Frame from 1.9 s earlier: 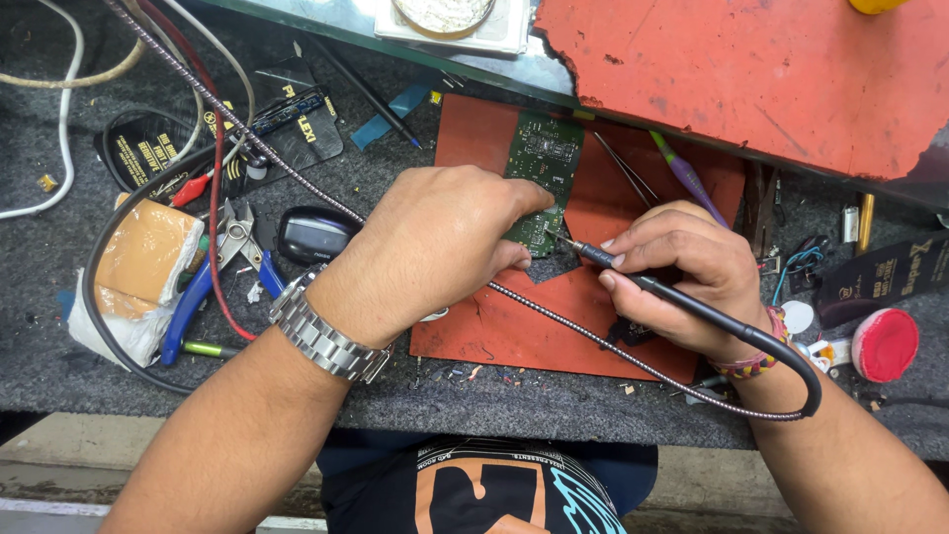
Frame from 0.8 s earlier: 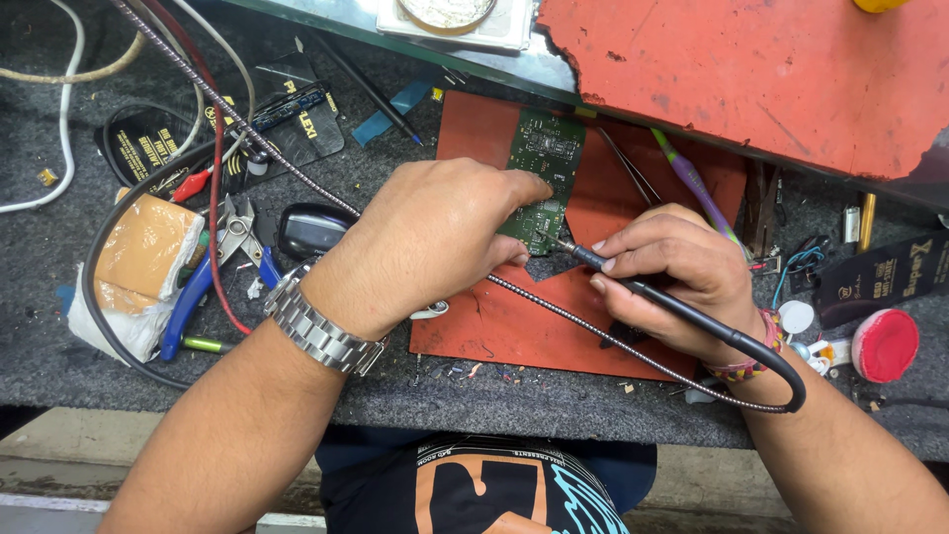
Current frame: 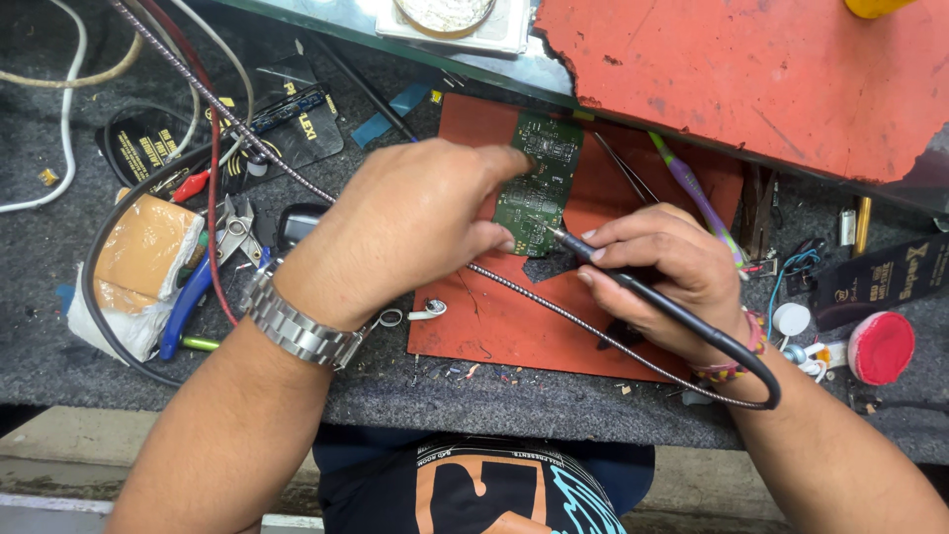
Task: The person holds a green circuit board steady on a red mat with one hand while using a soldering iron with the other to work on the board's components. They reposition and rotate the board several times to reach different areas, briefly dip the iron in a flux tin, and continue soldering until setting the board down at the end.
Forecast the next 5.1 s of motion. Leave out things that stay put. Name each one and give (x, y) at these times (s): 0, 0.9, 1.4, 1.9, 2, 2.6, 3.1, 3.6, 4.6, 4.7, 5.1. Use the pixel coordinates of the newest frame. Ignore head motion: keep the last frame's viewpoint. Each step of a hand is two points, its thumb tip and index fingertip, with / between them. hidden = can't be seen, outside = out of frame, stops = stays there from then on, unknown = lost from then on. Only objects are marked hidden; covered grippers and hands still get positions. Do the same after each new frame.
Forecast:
black soldering iron: (649, 294) (641, 288) (641, 289) (639, 287) (639, 287) (638, 289) (636, 286) (637, 287) (638, 286) (642, 285) (662, 265)
right hand: (583, 274)/(599, 260) (581, 270)/(595, 257) (579, 270)/(595, 257) (580, 270)/(595, 257) (579, 270)/(594, 257) (577, 271)/(591, 258) (577, 270)/(593, 256) (578, 271)/(594, 258) (580, 270)/(596, 255) (586, 267)/(601, 253) (608, 236)/(625, 224)

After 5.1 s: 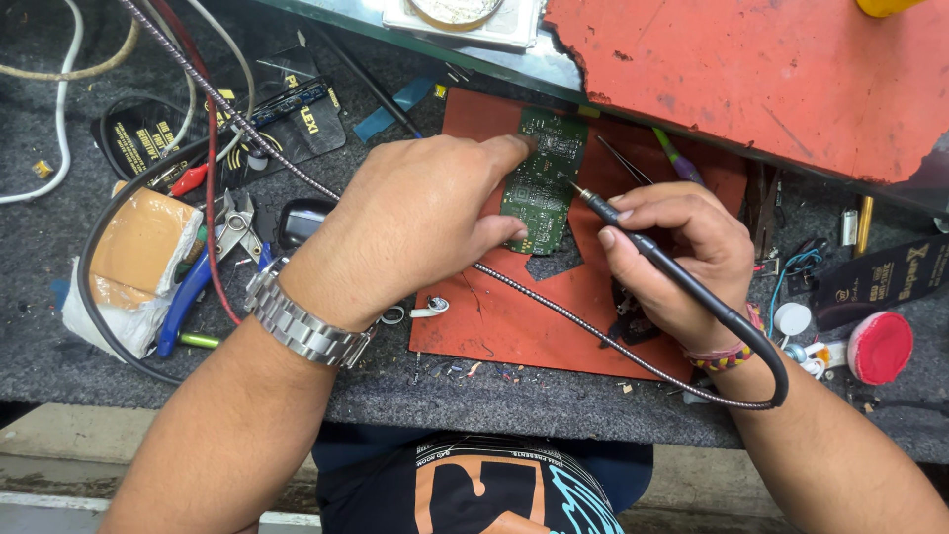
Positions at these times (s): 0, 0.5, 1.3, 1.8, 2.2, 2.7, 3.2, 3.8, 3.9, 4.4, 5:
green circuit board: (541, 181) (540, 184) (543, 184) (552, 204) stops
left hand: (518, 232)/(521, 145) (517, 232)/(517, 116) (510, 249)/(516, 120) (533, 211)/(534, 141) outside/(491, 509) (362, 338)/(354, 309) (362, 325)/(357, 300) (349, 342)/(346, 322) (337, 351)/(334, 332) (324, 387)/(322, 372) (300, 386)/(308, 375)

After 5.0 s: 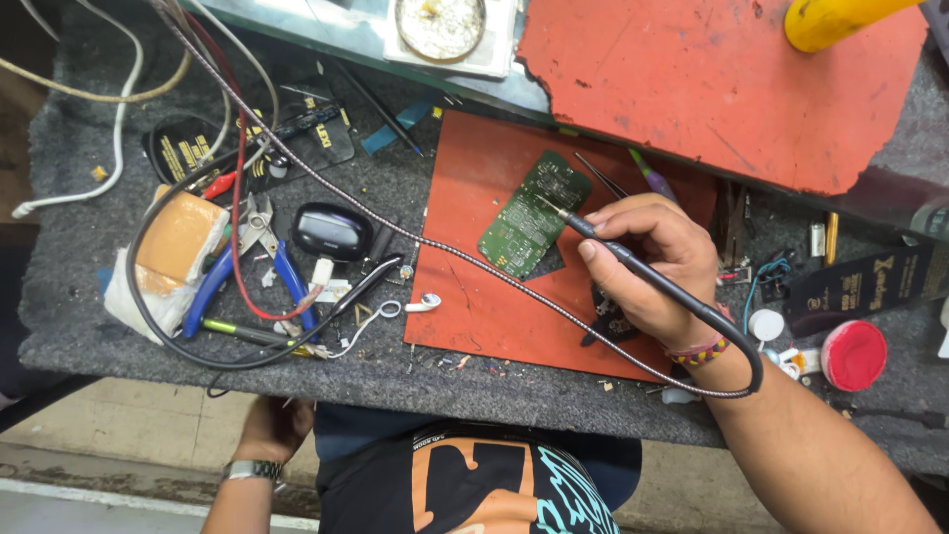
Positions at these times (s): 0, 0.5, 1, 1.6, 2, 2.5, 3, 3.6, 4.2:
black soldering iron: (642, 268) (628, 298) (626, 299) (628, 303) (626, 306) (627, 308) (636, 302) (644, 299) (642, 297)
left hand: (308, 389)/(316, 379) (212, 368)/(194, 377) (146, 278)/(119, 261) (480, 252)/(507, 183) (487, 261)/(515, 197) stops
right hand: (589, 246)/(602, 233) (569, 275)/(582, 262) (568, 278)/(579, 268) (574, 280)/(584, 267) (573, 286)/(583, 273) (573, 289)/(585, 277) (582, 276)/(597, 263) (589, 269)/(605, 260) (587, 264)/(606, 258)

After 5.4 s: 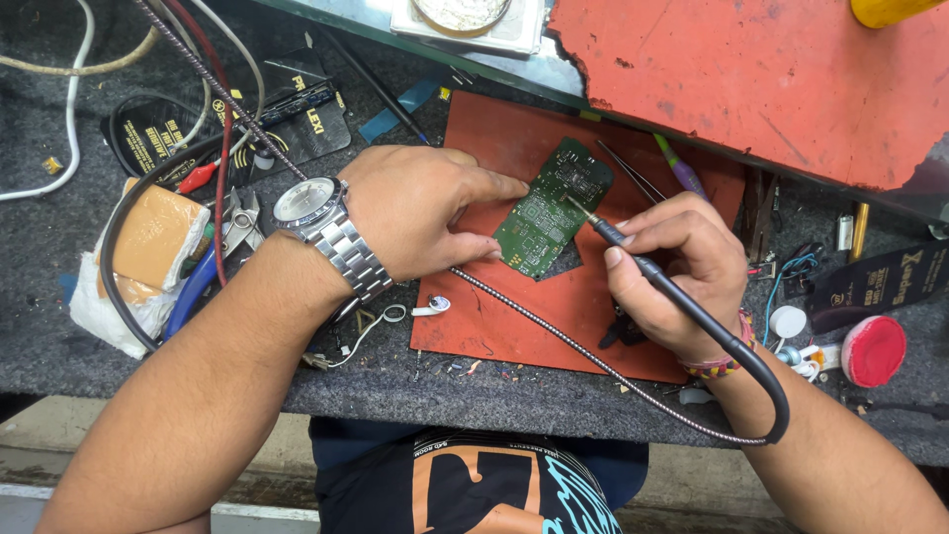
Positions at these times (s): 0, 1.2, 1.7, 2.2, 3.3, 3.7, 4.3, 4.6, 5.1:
black soldering iron: (669, 288) (668, 288) (652, 281) (655, 280) (656, 277) (658, 278) (667, 261) stops
right hand: (612, 249)/(634, 246) (614, 251)/(634, 248) (596, 250)/(618, 241) (601, 247)/(621, 241) (607, 244)/(628, 238) (610, 247)/(630, 240) (622, 225)/(641, 215) stops

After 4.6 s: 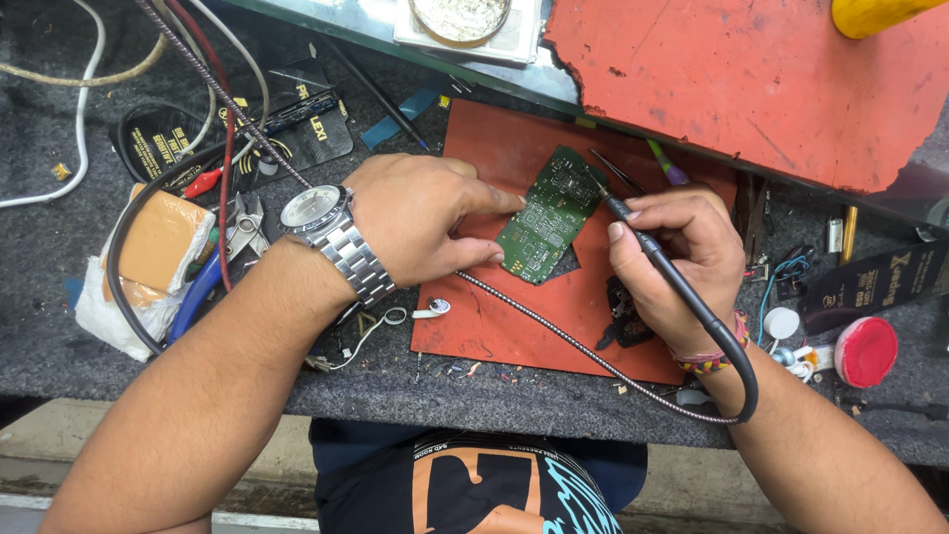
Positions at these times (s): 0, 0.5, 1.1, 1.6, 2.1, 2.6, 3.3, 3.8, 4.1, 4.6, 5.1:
black soldering iron: (663, 264) (663, 265) (661, 265) (662, 265) (662, 265) (660, 264) (668, 267) (667, 266) (668, 266) (680, 268) (703, 279)
right hand: (618, 229)/(636, 221) (617, 231)/(637, 224) (618, 230)/(634, 224) (619, 230)/(636, 222) (617, 231)/(636, 224) (617, 230)/(637, 222) (622, 229)/(641, 222) (622, 230)/(640, 222) (625, 229)/(643, 222) (632, 228)/(650, 227) (646, 235)/(663, 233)

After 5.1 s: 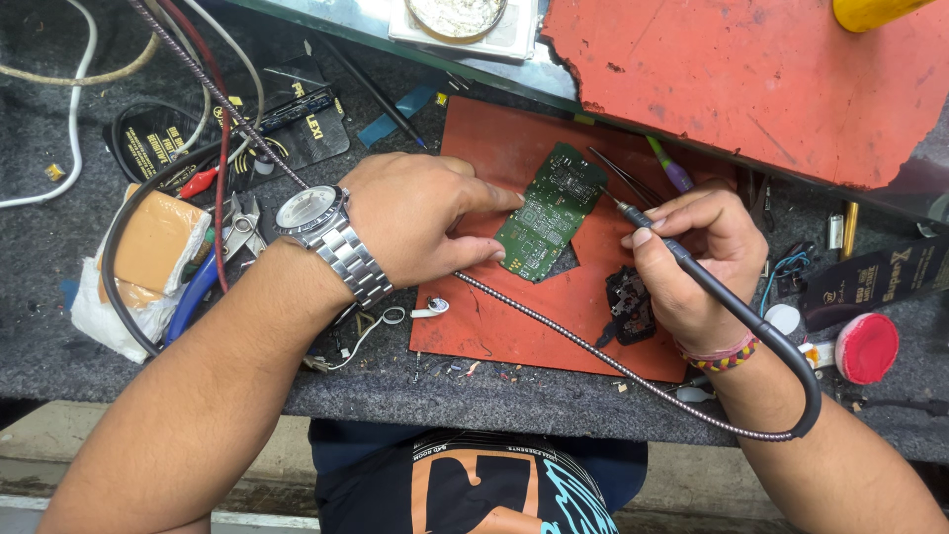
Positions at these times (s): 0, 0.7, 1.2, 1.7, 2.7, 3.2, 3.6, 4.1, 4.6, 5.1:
green circuit board: (550, 212) (551, 211) hidden hidden (552, 212) (550, 212) (552, 212) (557, 216) (519, 245) (522, 245)
black soldering iron: (703, 276) (701, 277) (701, 278) (700, 277) (700, 277) (700, 278) (666, 266) (676, 262) (664, 282) (658, 281)
right hand: (646, 232)/(663, 230) (644, 233)/(662, 231) (644, 233)/(660, 234) (644, 233)/(660, 231) (643, 232)/(660, 238) (647, 233)/(665, 234) (615, 238)/(631, 227) (620, 232)/(635, 227) (599, 253)/(613, 246) (591, 255)/(605, 247)

